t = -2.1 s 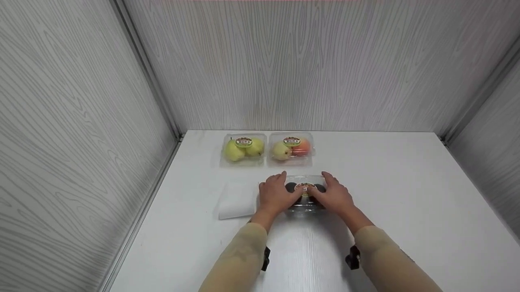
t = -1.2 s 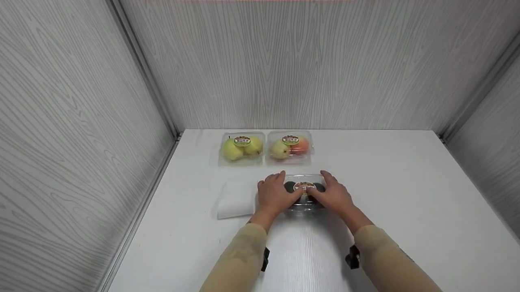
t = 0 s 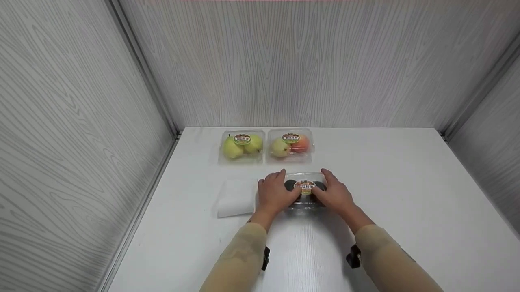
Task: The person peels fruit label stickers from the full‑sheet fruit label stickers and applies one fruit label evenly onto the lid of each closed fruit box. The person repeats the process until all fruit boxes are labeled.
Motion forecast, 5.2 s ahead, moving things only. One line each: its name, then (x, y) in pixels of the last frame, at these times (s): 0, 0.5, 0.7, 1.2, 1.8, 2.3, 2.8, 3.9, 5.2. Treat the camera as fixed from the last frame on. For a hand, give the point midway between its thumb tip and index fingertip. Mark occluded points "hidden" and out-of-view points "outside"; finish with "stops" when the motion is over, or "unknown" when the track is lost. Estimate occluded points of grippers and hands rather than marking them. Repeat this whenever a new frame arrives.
clear plastic box of dark avocados: (305, 191) (305, 192) (305, 192) (306, 192) (305, 192) (309, 190) (318, 187) (337, 176) (344, 155)
left hand: (288, 174) (287, 171) (288, 172) (288, 186) (287, 191) (291, 189) (300, 186) (320, 172) (328, 153)
right hand: (315, 174) (317, 171) (318, 172) (319, 187) (319, 192) (323, 190) (332, 187) unknown

